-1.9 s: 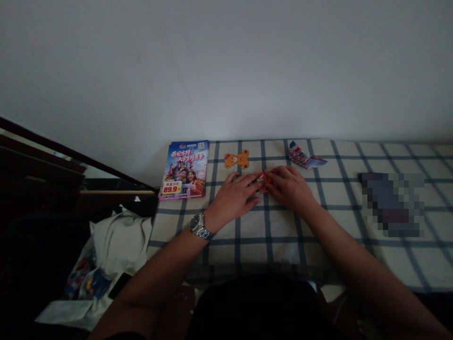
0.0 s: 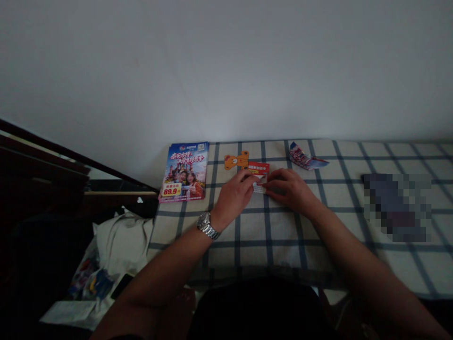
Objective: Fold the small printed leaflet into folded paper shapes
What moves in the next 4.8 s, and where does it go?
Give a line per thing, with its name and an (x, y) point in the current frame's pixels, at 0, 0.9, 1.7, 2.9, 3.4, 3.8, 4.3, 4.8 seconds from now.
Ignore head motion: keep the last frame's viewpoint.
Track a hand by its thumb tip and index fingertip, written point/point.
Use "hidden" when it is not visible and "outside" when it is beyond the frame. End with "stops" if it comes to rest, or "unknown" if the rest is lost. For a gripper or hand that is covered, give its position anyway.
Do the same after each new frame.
left hand: (251, 185)/(260, 182) (243, 184)/(253, 178) (255, 192)/(256, 181) (264, 204)/(265, 198) (263, 203)/(266, 194) (264, 207)/(268, 195) stops
right hand: (268, 191)/(264, 187) (267, 192)/(264, 188) (269, 194)/(264, 185) (273, 181)/(272, 181) (270, 179)/(270, 178) (270, 179)/(271, 178) (273, 193)/(264, 187) (273, 198)/(264, 186)

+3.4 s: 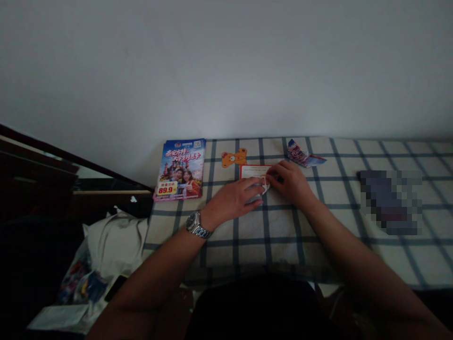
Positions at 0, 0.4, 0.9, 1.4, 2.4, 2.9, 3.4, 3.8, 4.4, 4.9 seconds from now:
left hand: (261, 201)/(264, 192) (262, 205)/(266, 193) (263, 205)/(266, 193) (263, 206)/(266, 193) (262, 207)/(266, 194) (259, 207)/(262, 198) (257, 208)/(264, 197) (257, 210)/(264, 199) (252, 203)/(255, 194) (253, 201)/(259, 196)
right hand: (268, 177)/(268, 176) (268, 176)/(268, 176) (271, 191)/(262, 185) (271, 196)/(262, 184) (270, 198)/(261, 185) (272, 201)/(262, 192) stops

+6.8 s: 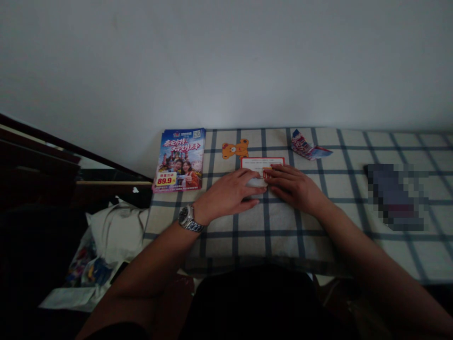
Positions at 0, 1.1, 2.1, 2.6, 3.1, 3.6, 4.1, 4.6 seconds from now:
right hand: (273, 189)/(264, 182) (273, 189)/(264, 183) (269, 184)/(265, 182) (270, 185)/(269, 185) (269, 185)/(269, 186) (283, 168)/(283, 171) (286, 166)/(286, 167) (270, 184)/(270, 185)

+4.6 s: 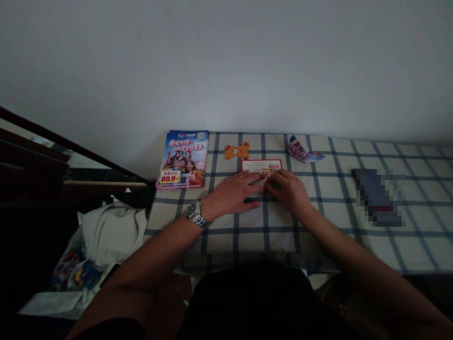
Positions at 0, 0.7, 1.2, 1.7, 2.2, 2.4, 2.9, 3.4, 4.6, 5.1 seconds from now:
right hand: (268, 184)/(268, 186) (284, 167)/(284, 170) (273, 179)/(273, 180) (266, 184)/(267, 184) (267, 190)/(266, 186) (268, 185)/(268, 184) (272, 183)/(271, 184) (277, 174)/(277, 175) (272, 179)/(267, 177) (269, 180)/(266, 180)

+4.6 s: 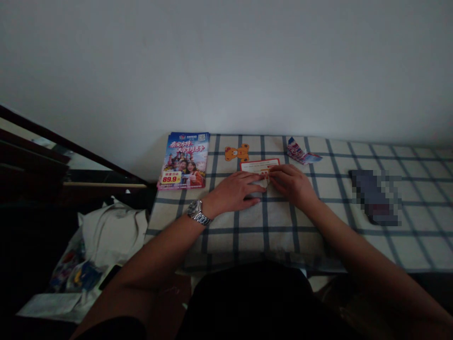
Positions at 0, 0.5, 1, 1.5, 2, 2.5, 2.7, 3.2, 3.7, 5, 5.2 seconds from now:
left hand: (259, 201)/(265, 192) (258, 199)/(266, 192) (252, 192)/(261, 189) (256, 184)/(261, 175) (256, 179)/(259, 172) (255, 177)/(260, 170) (255, 177)/(259, 170) (255, 178)/(259, 170) (255, 178)/(260, 170) (259, 196)/(263, 182) (260, 196)/(263, 182)
right hand: (271, 180)/(267, 178) (268, 181)/(265, 181) (268, 182)/(264, 181) (267, 187)/(259, 183) (265, 192)/(259, 190) (266, 196)/(260, 193) (266, 197)/(260, 194) (267, 197)/(260, 195) (267, 198)/(260, 195) (269, 187)/(261, 179) (267, 187)/(260, 178)

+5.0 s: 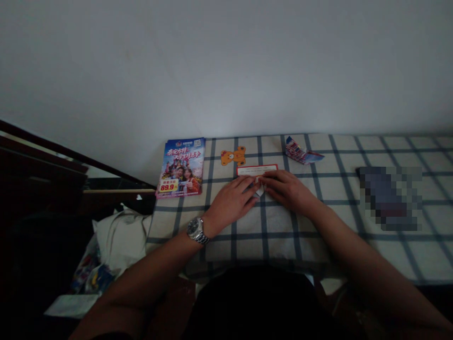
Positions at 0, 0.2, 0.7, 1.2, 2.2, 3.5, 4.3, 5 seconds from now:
left hand: (258, 200)/(261, 186) (258, 200)/(261, 186) (257, 200)/(262, 184) (256, 200)/(262, 186) (255, 199)/(260, 185) (255, 207)/(260, 194) (251, 211)/(260, 197) (252, 211)/(260, 197)

